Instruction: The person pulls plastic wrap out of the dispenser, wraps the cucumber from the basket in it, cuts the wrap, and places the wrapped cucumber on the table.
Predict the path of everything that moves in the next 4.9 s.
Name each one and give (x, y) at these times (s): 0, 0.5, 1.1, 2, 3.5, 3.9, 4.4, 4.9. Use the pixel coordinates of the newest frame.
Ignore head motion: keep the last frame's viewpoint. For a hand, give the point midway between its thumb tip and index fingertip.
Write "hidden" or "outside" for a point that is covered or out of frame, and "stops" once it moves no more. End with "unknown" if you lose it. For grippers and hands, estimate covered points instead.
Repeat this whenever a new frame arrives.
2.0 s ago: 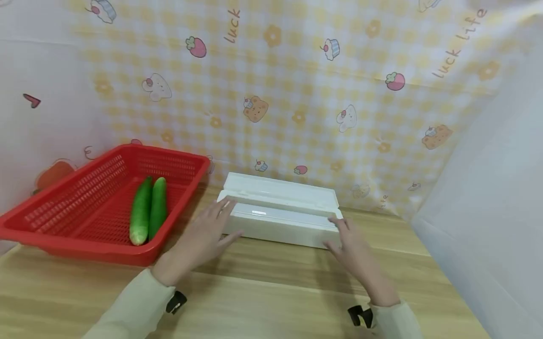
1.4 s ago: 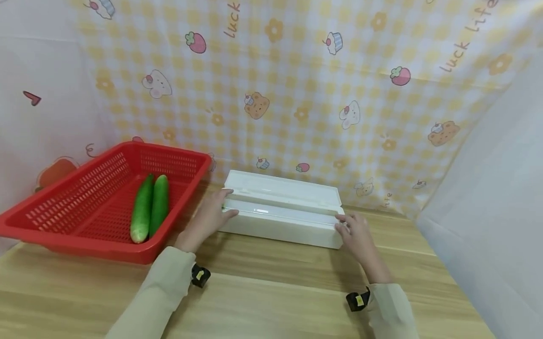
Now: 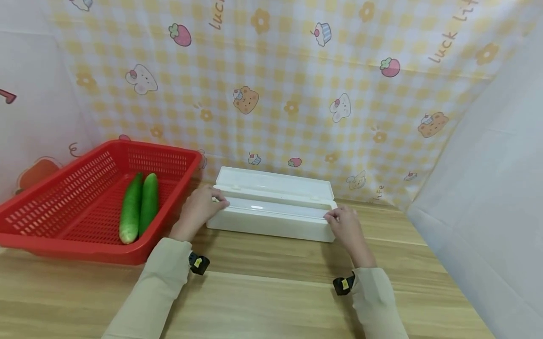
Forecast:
clear plastic wrap: (275, 209) (275, 208) (274, 204) (275, 200) (277, 188) (281, 182) (282, 171) (283, 164)
left hand: (223, 205) (223, 199) (225, 191) (225, 186) (223, 159) (224, 144) (227, 123) (229, 105)
right hand: (324, 218) (326, 216) (328, 208) (327, 206) (344, 182) (345, 168) (351, 149) (359, 136)

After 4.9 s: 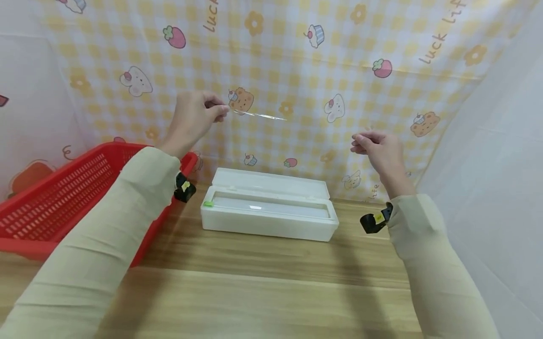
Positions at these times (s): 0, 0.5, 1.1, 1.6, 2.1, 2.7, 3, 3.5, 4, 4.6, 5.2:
clear plastic wrap: (278, 164) (281, 168) (280, 213) (272, 261) (269, 273) (267, 277) (267, 278) stops
left hand: (224, 107) (223, 110) (205, 206) (191, 301) (187, 334) outside outside outside (192, 337) (192, 335) outside
right hand: (352, 136) (367, 145) (387, 234) (361, 313) (346, 337) (333, 338) outside outside outside (328, 325) (285, 284)

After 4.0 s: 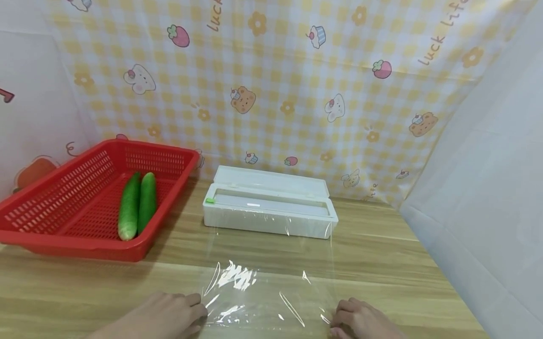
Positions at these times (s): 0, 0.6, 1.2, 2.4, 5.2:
clear plastic wrap: (268, 276) (269, 274) (266, 275) (271, 264) (271, 264)
left hand: (195, 329) (195, 327) (189, 331) (141, 189) unknown
right hand: (328, 333) (327, 318) (286, 278) (135, 261) (136, 259)

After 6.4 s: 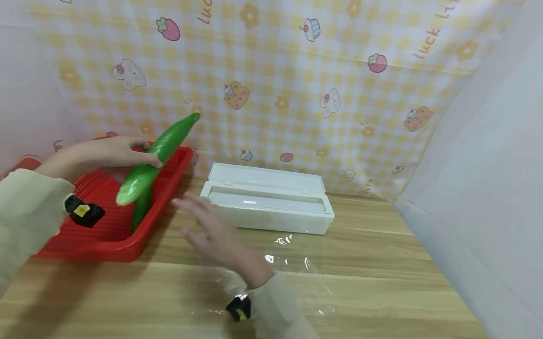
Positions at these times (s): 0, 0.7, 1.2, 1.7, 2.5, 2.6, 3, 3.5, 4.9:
clear plastic wrap: (270, 268) (270, 268) (270, 268) (270, 268) (270, 268) (270, 268) (270, 268) (270, 268) (264, 257)
green cucumber: (157, 157) (228, 210) (253, 238) (259, 261) (258, 273) (259, 274) (260, 277) (259, 278) (264, 277)
left hand: (152, 157) (221, 214) (234, 242) (232, 262) (231, 275) (232, 276) (232, 278) (236, 277) (245, 294)
right hand: (171, 217) (257, 201) (285, 242) (288, 267) (287, 278) (287, 279) (287, 282) (283, 290) (282, 298)

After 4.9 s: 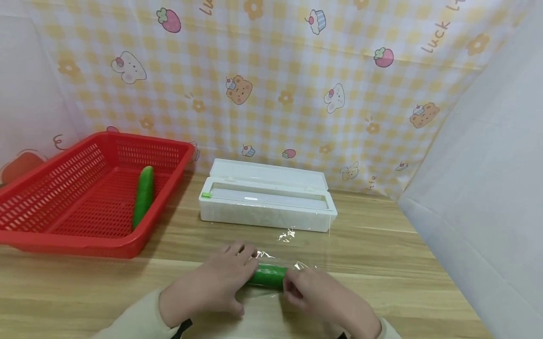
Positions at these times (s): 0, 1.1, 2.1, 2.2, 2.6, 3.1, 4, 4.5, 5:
clear plastic wrap: (270, 258) (271, 254) (270, 251) (270, 249) stops
left hand: (247, 291) (247, 271) (240, 257) (240, 259) (236, 260) (236, 259) (229, 253) (244, 266) (240, 273)
right hand: (284, 296) (301, 285) (305, 269) (304, 269) (303, 267) (303, 267) (287, 275) stops

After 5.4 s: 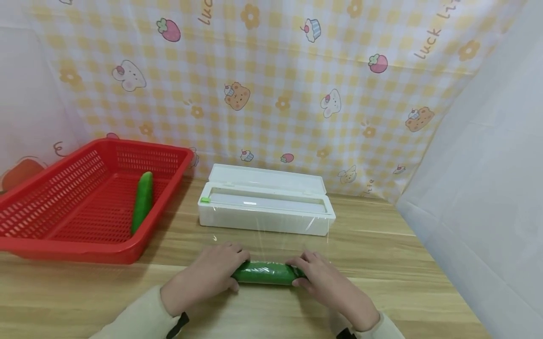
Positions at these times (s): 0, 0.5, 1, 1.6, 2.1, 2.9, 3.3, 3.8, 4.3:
clear plastic wrap: (266, 249) (267, 247) (266, 246) (266, 244) (266, 243) (266, 240) stops
green cucumber: (265, 273) (265, 271) (266, 269) (265, 266) (265, 262) (265, 258) (266, 256) (267, 253) (265, 248)
left hand: (239, 279) (237, 275) (233, 272) (234, 269) (234, 262) (233, 261) (235, 259) (235, 255) (232, 248)
right hand: (287, 275) (291, 272) (292, 275) (290, 269) (293, 265) (294, 263) (293, 261) (295, 256) (296, 251)

